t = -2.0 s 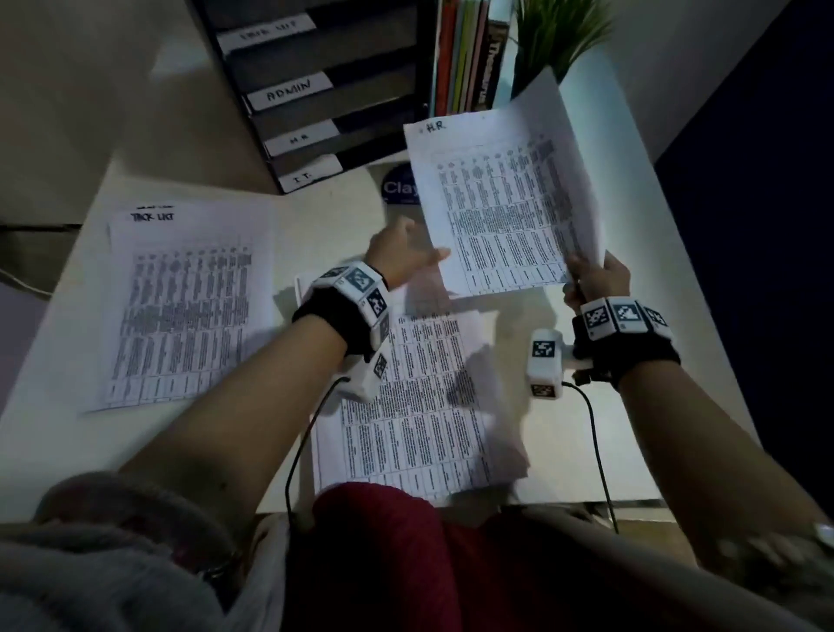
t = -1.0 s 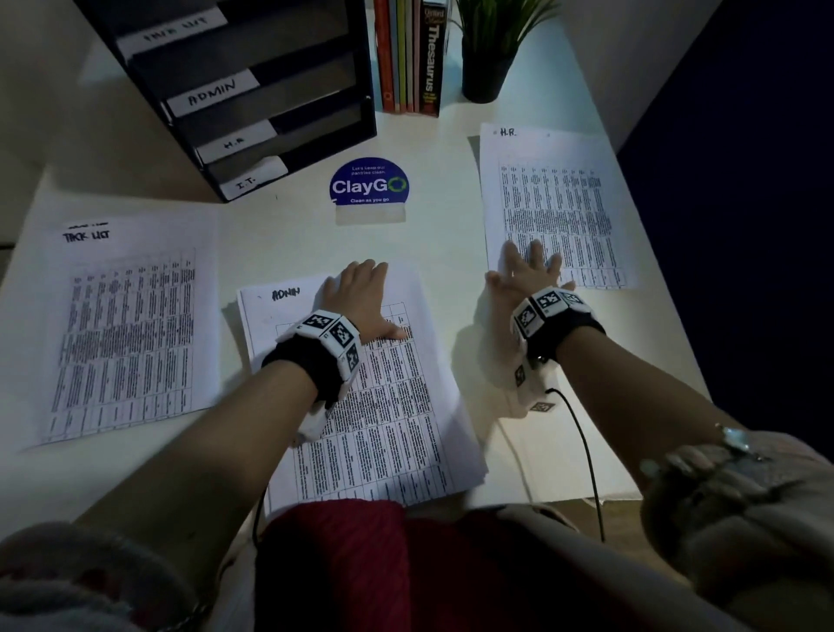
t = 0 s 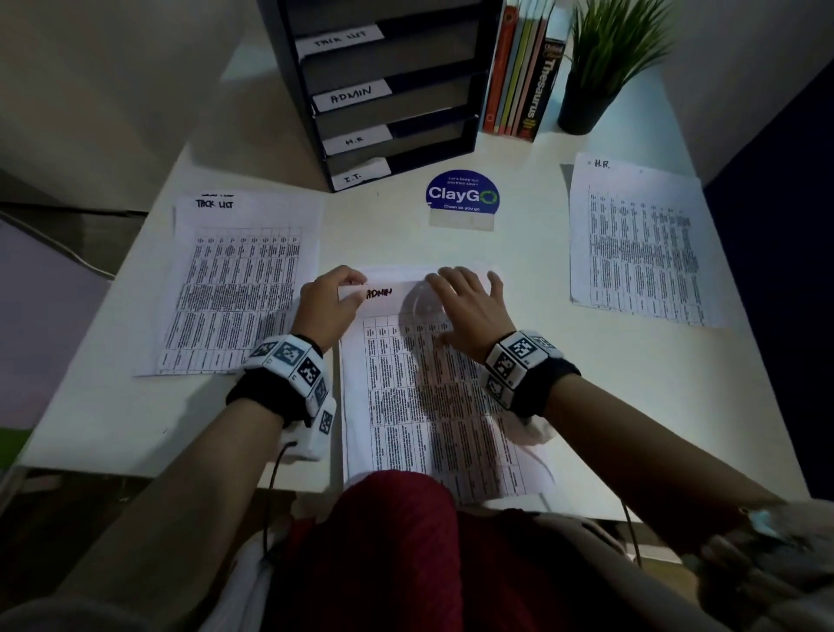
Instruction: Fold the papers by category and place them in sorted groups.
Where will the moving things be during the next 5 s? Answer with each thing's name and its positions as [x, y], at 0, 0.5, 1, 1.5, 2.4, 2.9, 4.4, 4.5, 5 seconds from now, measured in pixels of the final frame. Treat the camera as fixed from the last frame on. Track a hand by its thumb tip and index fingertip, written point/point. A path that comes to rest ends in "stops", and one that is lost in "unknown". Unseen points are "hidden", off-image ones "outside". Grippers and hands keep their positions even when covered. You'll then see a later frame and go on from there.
left hand: [360, 287]/[361, 279] [383, 283]/[371, 305] [339, 259]/[378, 298] [345, 298]/[349, 282] [341, 288]/[345, 267] [348, 310]/[353, 291] [345, 278]/[346, 297] [340, 276]/[341, 300] [345, 294]/[334, 302]
right hand: [437, 336]/[429, 272] [408, 327]/[399, 265] [407, 345]/[400, 332] [382, 286]/[383, 308] [400, 327]/[387, 314] [398, 306]/[392, 299] [401, 281]/[391, 277] [405, 295]/[398, 291] [389, 319]/[393, 309]

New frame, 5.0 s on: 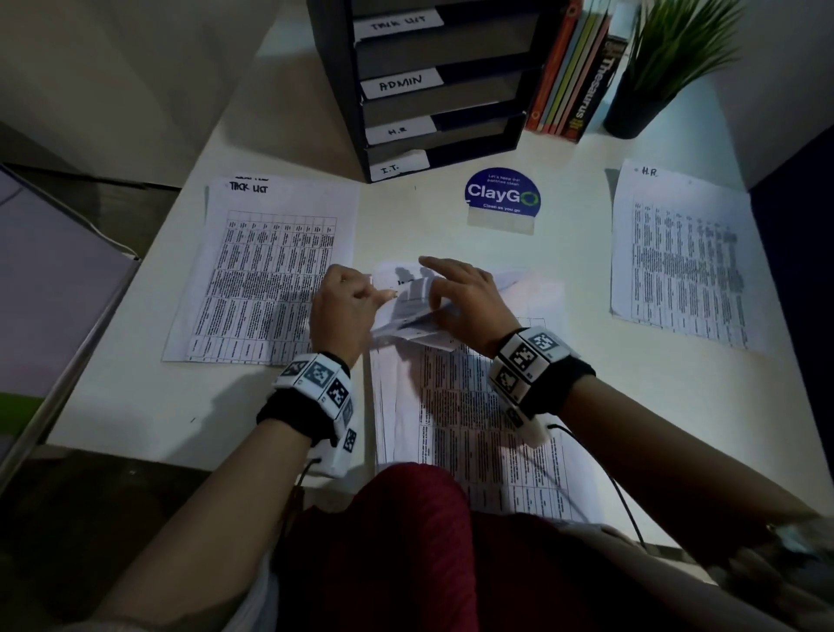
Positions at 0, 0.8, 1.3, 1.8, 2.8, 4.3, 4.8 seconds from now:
bunch of sheets marked I.T.: [407, 300] [416, 289] [419, 281] [449, 170] [690, 376] [695, 417] [695, 417]
left hand: [386, 291]/[374, 298] [429, 293]/[418, 306] [409, 312]/[411, 309] [384, 88]/[373, 82] [613, 387]/[609, 354] [432, 314]/[443, 286] [411, 312]/[401, 280]
right hand: [428, 319]/[433, 310] [436, 289]/[433, 260] [462, 296]/[452, 284] [468, 302]/[464, 268] [791, 411]/[782, 421] [489, 358]/[476, 279] [466, 346]/[459, 325]

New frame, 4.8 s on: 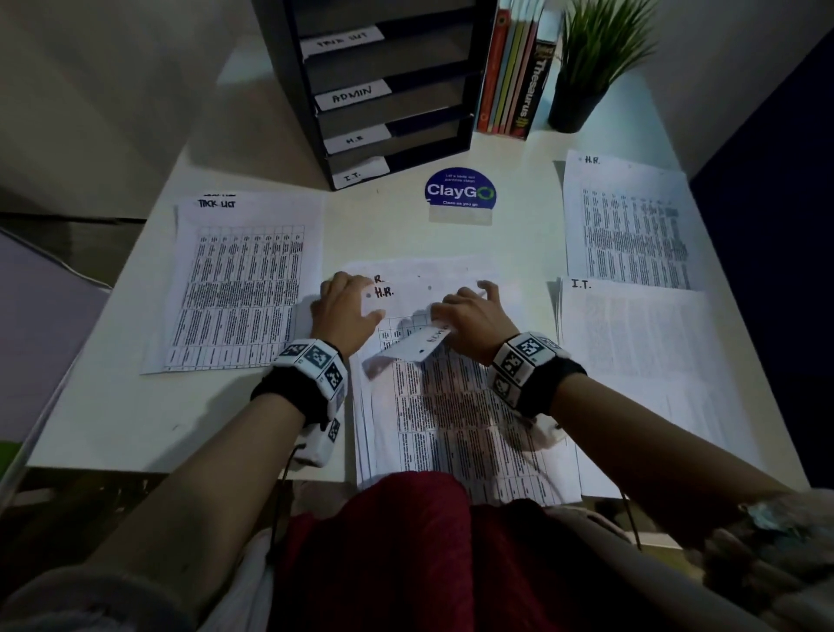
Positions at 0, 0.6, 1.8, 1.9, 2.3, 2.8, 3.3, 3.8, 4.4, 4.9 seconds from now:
bunch of sheets marked H.R.: [410, 293] [395, 284] [393, 288] [388, 293] [388, 298] [397, 297] stops
left hand: [380, 304]/[368, 276] [356, 281]/[353, 259] [356, 276]/[367, 295] [357, 279]/[364, 303] [366, 302]/[362, 311] [372, 275]/[389, 294] [360, 289]/[346, 272] [368, 290]/[365, 255] [344, 311]/[345, 278] [386, 295]/[385, 294]
right hand: [435, 331]/[427, 313] [414, 306]/[411, 308] [410, 309]/[393, 259] [405, 313]/[389, 283] [405, 312]/[400, 288] [413, 312]/[405, 261] [413, 304]/[408, 292] [427, 339]/[422, 326] [433, 321]/[425, 294] [430, 322]/[419, 292]

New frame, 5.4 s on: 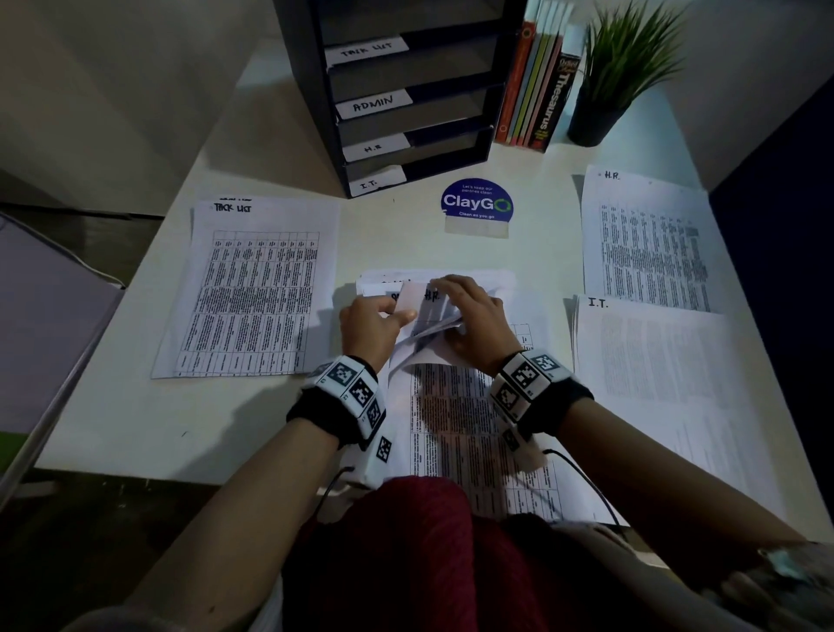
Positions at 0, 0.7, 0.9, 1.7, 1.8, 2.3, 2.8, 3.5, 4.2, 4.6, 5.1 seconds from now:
bunch of sheets marked I.T.: [672, 401] [672, 401] [672, 401] [672, 401] [672, 401] [672, 401] [672, 401] [672, 401] [672, 401] [701, 418] [690, 423]
bunch of sheets marked H.R.: [422, 306] [427, 308] [426, 308] [422, 305] [424, 305] [419, 289] [432, 266] [543, 107] [621, 150] [640, 231] [645, 255]
left hand: [413, 305]/[405, 310] [420, 284]/[427, 296] [421, 287]/[424, 290] [385, 306]/[383, 300] [398, 301]/[395, 305] [406, 328]/[413, 330] [402, 299]/[403, 303] [493, 91]/[477, 92] [546, 199]/[540, 190] [585, 264]/[574, 267] [590, 270]/[564, 266]
right hand: [446, 329]/[432, 282] [446, 331]/[432, 285] [444, 331]/[430, 286] [446, 355]/[448, 336] [439, 331]/[439, 320] [496, 292]/[470, 287] [456, 296]/[460, 310] [586, 212]/[597, 210] [612, 342]/[617, 293] [680, 331]/[658, 319] [658, 329]/[640, 296]

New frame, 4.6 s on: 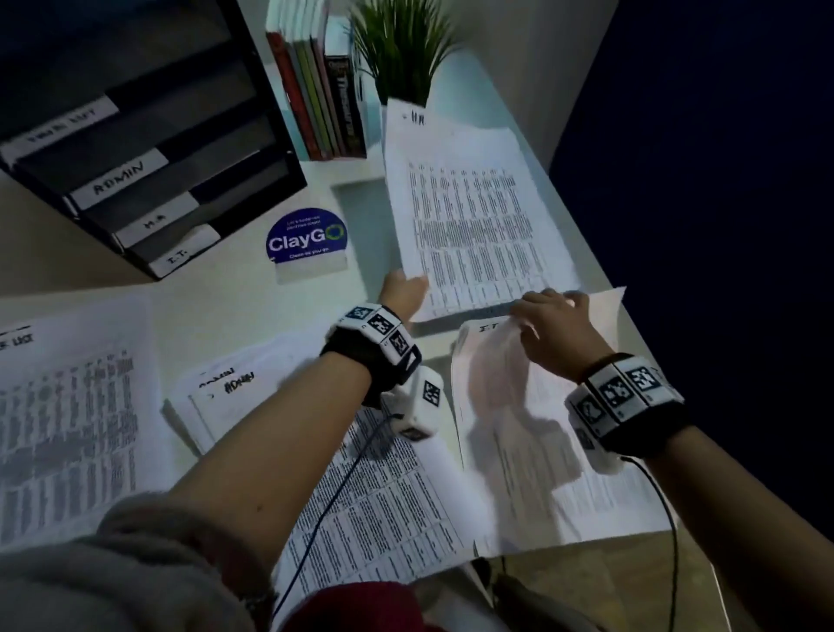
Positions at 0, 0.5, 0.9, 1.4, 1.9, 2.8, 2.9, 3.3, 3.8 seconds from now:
bunch of sheets marked I.T.: [554, 424] [552, 424] [549, 406] stops
bunch of sheets marked H.R.: [476, 219] [488, 242] stops
left hand: [423, 279]/[420, 280] [428, 285]/[410, 283] [217, 377]/[221, 350] [195, 428]/[201, 391] [209, 412]/[210, 385] [187, 405]/[200, 394] [198, 413]/[193, 395] [204, 405]/[236, 419] [176, 420]/[163, 396]
right hand: [527, 324]/[507, 315] [512, 323]/[489, 292] [371, 354]/[351, 317] [289, 416]/[257, 351] [330, 444]/[295, 428] [309, 450]/[267, 426] [309, 455]/[261, 425] [299, 421]/[276, 397] [269, 415]/[255, 395]

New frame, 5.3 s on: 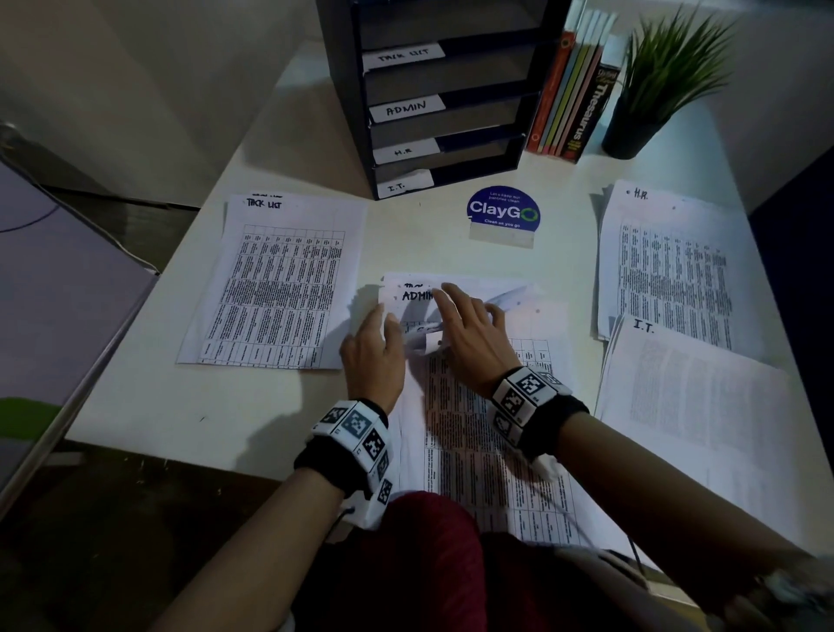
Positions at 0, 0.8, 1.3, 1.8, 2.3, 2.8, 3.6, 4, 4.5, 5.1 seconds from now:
bunch of sheets marked ADMIN: [482, 412] [484, 410] [480, 409] [479, 408] [451, 303] [455, 213] [267, 251] [233, 266] [288, 370] [283, 366]
left hand: [390, 310]/[384, 299] [386, 292]/[394, 312] [377, 299]/[388, 313] [410, 315]/[410, 318] [408, 203]/[406, 214] [432, 163]/[410, 186] [203, 241]/[181, 238] [150, 228]/[153, 222] [220, 325]/[217, 306] [406, 310]/[412, 286]
right hand: [452, 341]/[437, 289] [445, 369]/[432, 347] [447, 358]/[438, 329] [447, 355]/[436, 337] [475, 293]/[454, 273] [452, 76]/[445, 89] [349, 258]/[360, 238] [332, 263]/[351, 232] [350, 358]/[352, 344] [446, 344]/[458, 291]

